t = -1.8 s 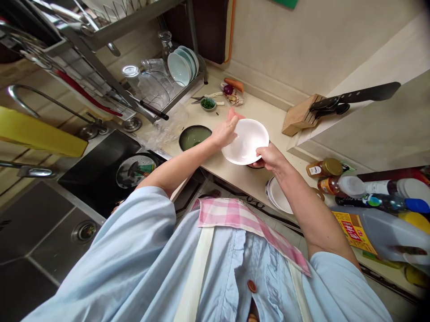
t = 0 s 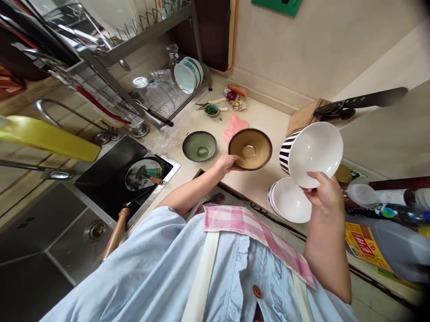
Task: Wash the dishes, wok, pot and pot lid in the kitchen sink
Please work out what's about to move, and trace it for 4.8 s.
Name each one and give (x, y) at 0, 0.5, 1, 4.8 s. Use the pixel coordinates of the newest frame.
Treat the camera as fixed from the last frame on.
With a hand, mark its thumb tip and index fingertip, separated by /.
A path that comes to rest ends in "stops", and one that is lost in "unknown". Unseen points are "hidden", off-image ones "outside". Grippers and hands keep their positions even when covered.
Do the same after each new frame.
black-and-white striped bowl: (312, 155) (291, 159) (272, 157) outside
brown bowl with dark outside: (250, 149) (181, 120) (241, 165) outside
left hand: (240, 159)/(237, 146) (175, 127)/(168, 105) (240, 174)/(237, 156) outside
right hand: (307, 173)/(313, 164) (290, 175)/(294, 169) (282, 168)/(279, 162) unknown

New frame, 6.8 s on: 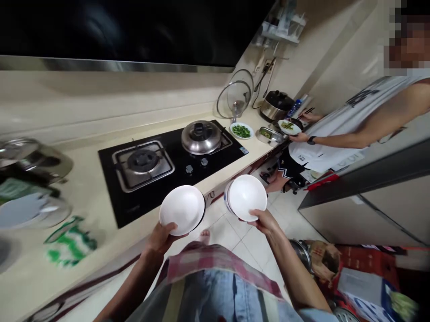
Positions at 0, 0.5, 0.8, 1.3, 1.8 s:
black-and-white striped bowl: (182, 209) (219, 171) (230, 155) (229, 152) (226, 149)
plain white bowl: (247, 197) (253, 152) (251, 144) (244, 144) (245, 141)
white bowl with blue flowers: (228, 198) (241, 155) hidden hidden hidden
left hand: (182, 223)/(178, 208) (221, 179)/(213, 170) (234, 163)/(222, 157) (238, 159)/(222, 154) (233, 153)/(220, 154)
right hand: (252, 215)/(250, 201) (259, 163)/(256, 157) (257, 153)/(252, 148) (251, 151)/(247, 148) (252, 148)/(247, 145)

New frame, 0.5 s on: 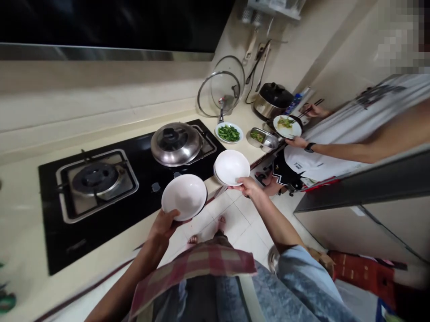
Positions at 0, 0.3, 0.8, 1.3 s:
black-and-white striped bowl: (184, 197) (202, 173) (202, 167) (199, 164)
plain white bowl: (232, 167) (233, 155) (225, 153) (226, 151)
left hand: (183, 211)/(177, 195) (205, 186)/(192, 175) (212, 178)/(194, 171) (206, 170)/(191, 170)
right hand: (238, 183)/(236, 173) (239, 167)/(235, 158) (233, 162)/(229, 158) (234, 159)/(229, 154)

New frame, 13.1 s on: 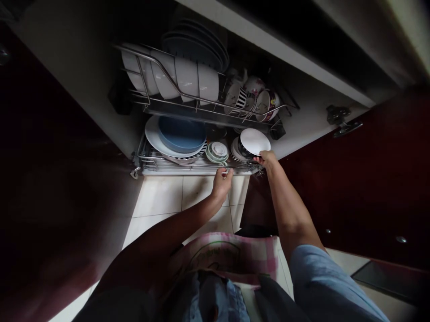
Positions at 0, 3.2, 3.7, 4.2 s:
black-and-white striped bowl: (255, 141) (246, 145) stops
brown bowl with dark outside: (243, 150) hidden (226, 147) (226, 147)
white bowl with blue flowers: hidden outside (357, 104) (251, 179)
wire pull-out dish rack with plates: (200, 150) (191, 148) stops
left hand: (232, 169)/(229, 171) (262, 143)/(255, 143) unknown
right hand: (257, 156)/(258, 151) outside unknown

